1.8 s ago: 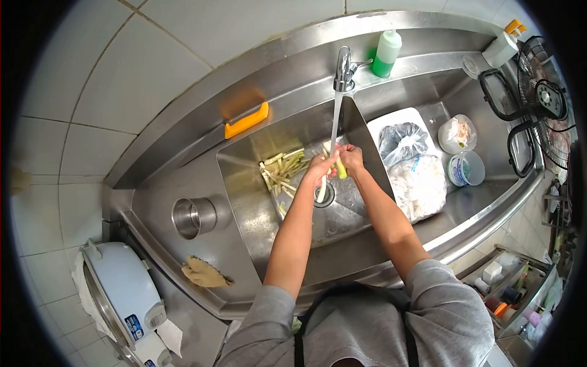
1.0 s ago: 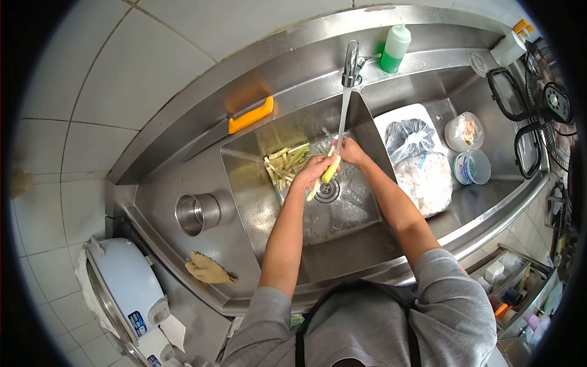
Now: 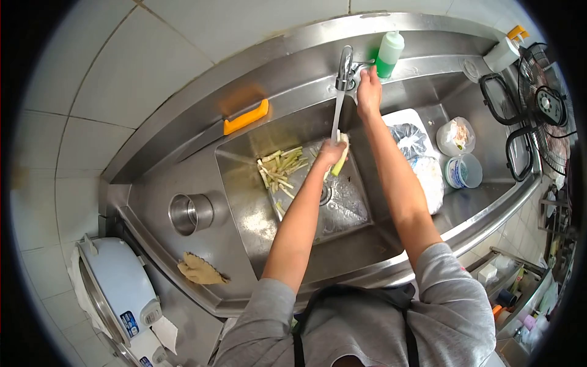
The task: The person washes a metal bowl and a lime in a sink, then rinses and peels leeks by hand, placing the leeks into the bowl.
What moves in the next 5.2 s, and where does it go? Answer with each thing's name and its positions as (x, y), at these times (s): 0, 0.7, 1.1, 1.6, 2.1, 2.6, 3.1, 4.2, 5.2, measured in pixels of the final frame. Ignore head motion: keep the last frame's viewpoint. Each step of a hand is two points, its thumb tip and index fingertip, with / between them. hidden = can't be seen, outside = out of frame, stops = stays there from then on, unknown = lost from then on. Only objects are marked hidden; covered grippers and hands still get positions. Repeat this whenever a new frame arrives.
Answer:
bunch of long leek stalks: (338, 156) (335, 141) (329, 145) (307, 181) (301, 183) (273, 168) (150, 209) (188, 219) (188, 219)
left hand: (345, 140)/(346, 144) (334, 125)/(340, 134) (326, 125)/(328, 128) (304, 170)/(307, 169) (300, 172)/(303, 169) (261, 163)/(255, 151) (143, 204)/(125, 207) (274, 189)/(276, 190) (318, 161)/(318, 157)
right hand: (365, 69)/(376, 65) (350, 82)/(360, 70) (328, 114)/(327, 114) (322, 153)/(327, 136) (298, 162)/(298, 157) (270, 171)/(269, 159) (240, 150)/(238, 139) (305, 158)/(306, 151) (316, 176)/(320, 171)

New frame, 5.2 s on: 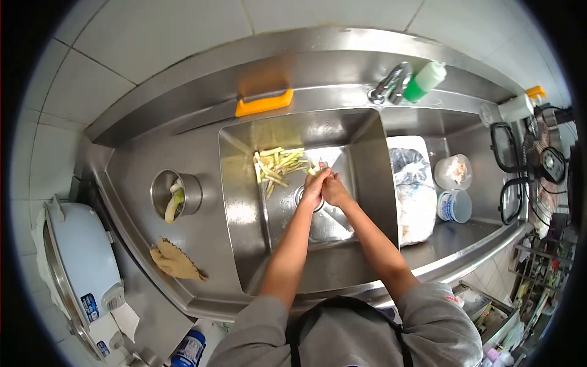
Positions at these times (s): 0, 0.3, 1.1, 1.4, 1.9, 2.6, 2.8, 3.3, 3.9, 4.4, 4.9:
small bunch of leek pieces: (316, 171) (337, 162) (345, 153) (337, 167) (339, 155) (341, 155) (343, 158) (343, 167) (352, 183) (358, 152) (360, 150)
left hand: (329, 167)/(329, 164) (340, 148)/(340, 145) (354, 131)/(356, 142) (337, 144)/(342, 158) (347, 141)/(344, 139) (352, 136)/(342, 143) (352, 141)/(348, 146) (358, 156)/(353, 162) (325, 156)/(318, 158) (346, 134)/(358, 140) (350, 139)/(355, 141)
right hand: (322, 183)/(326, 179) (374, 125)/(379, 122) (363, 129)/(359, 134) (346, 146)/(344, 150) (347, 153)/(337, 158) (353, 171)/(354, 172) (351, 170)/(348, 172) (357, 165)/(351, 168) (360, 191)/(354, 182) (360, 146)/(352, 155) (359, 142)/(355, 144)

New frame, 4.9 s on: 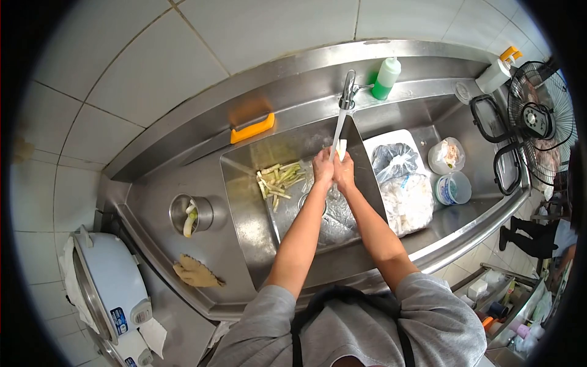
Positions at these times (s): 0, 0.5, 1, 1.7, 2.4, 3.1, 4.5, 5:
small bunch of leek pieces: (338, 153) (338, 155) (322, 162) (328, 159) (329, 161) (315, 176) (197, 197) (187, 206)
left hand: (328, 146)/(334, 147) (319, 151)/(318, 145) (315, 156)/(322, 155) (324, 151)/(325, 150) (318, 148)/(326, 151) (307, 163)/(310, 165) (193, 197)/(186, 196) (164, 207)/(167, 206)
right hand: (334, 147)/(334, 149) (334, 149)/(329, 155) (320, 157)/(323, 163) (329, 160)/(329, 159) (329, 170)/(331, 169) (349, 120)/(352, 121) (251, 198)/(254, 184) (250, 186)/(250, 179)

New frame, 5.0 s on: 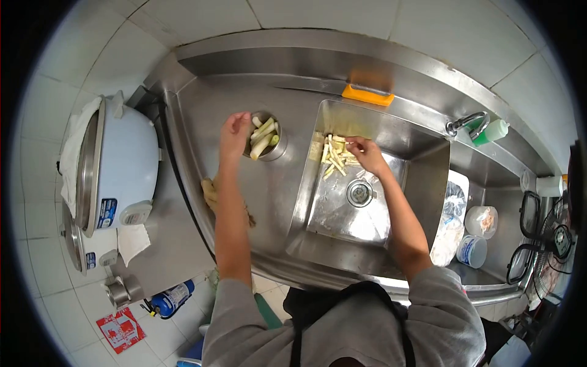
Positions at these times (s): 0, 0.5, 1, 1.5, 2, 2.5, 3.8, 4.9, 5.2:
bunch of short leek pieces: (348, 151) (361, 151) (365, 159) (393, 167) (413, 167) (425, 162) (433, 178) (439, 180) (433, 176)
left hand: (251, 114)/(252, 115) (351, 186)/(350, 183) (351, 185)/(350, 181) (392, 159)/(393, 163) (416, 158)/(414, 153) (430, 160)/(423, 147) (422, 146)/(419, 147) (396, 142)/(392, 144) (423, 153)/(422, 161)
right hand: (348, 146)/(349, 139) (359, 159)/(356, 155) (355, 165)/(362, 161) (390, 180)/(394, 165) (443, 148)/(439, 155) (476, 119)/(467, 125) (425, 169)/(425, 164) (425, 172)/(425, 168) (421, 167)/(425, 163)

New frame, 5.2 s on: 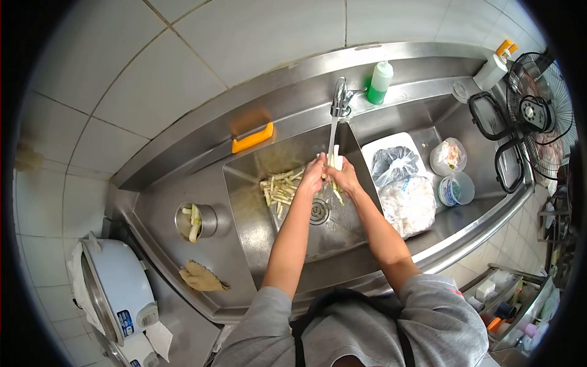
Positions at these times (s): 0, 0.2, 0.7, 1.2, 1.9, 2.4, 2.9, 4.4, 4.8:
bunch of short leek pieces: (334, 170) (338, 164) (328, 155) (334, 157) (331, 148) (332, 155) (336, 164) (327, 161) (332, 170)
left hand: (323, 152)/(331, 158) (303, 149)/(308, 147) (322, 161)/(322, 163) (323, 151)/(321, 152) (324, 148)/(321, 148) (319, 164)/(320, 162) (323, 155)/(326, 157) (321, 164)/(320, 169) (321, 155)/(327, 163)
right hand: (325, 168)/(328, 160) (331, 155)/(334, 153) (320, 152)/(326, 145) (323, 155)/(328, 148) (323, 142)/(327, 135) (324, 151)/(331, 142) (331, 157)/(329, 158) (326, 160)/(330, 159) (332, 167)/(331, 166)

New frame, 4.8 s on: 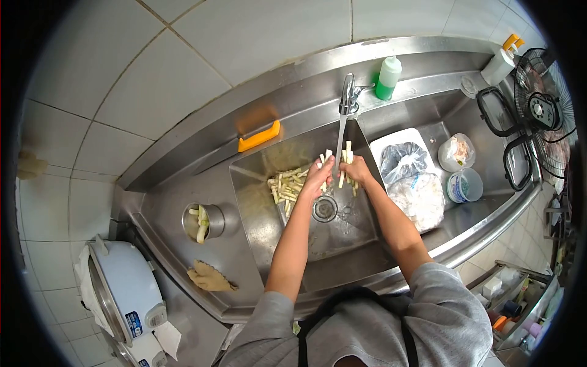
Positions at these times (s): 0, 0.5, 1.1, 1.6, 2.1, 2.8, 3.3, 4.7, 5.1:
bunch of short leek pieces: (340, 168) (344, 164) (339, 165) (334, 169) (338, 172) (329, 170) (329, 169) (329, 169) (320, 165)
left hand: (329, 153)/(336, 161) (331, 148)/(334, 157) (332, 168)/(327, 156) (323, 166)/(319, 160) (333, 156)/(331, 160) (327, 157)/(332, 160) (335, 160)/(334, 156) (338, 165)/(335, 166) (328, 155)/(328, 160)
right hand: (340, 165)/(340, 164) (336, 149)/(334, 154) (337, 152)/(331, 149) (326, 161)/(326, 170) (331, 163)/(336, 176) (333, 155)/(332, 163) (336, 154)/(341, 155) (342, 170)/(346, 167) (340, 166)/(344, 164)

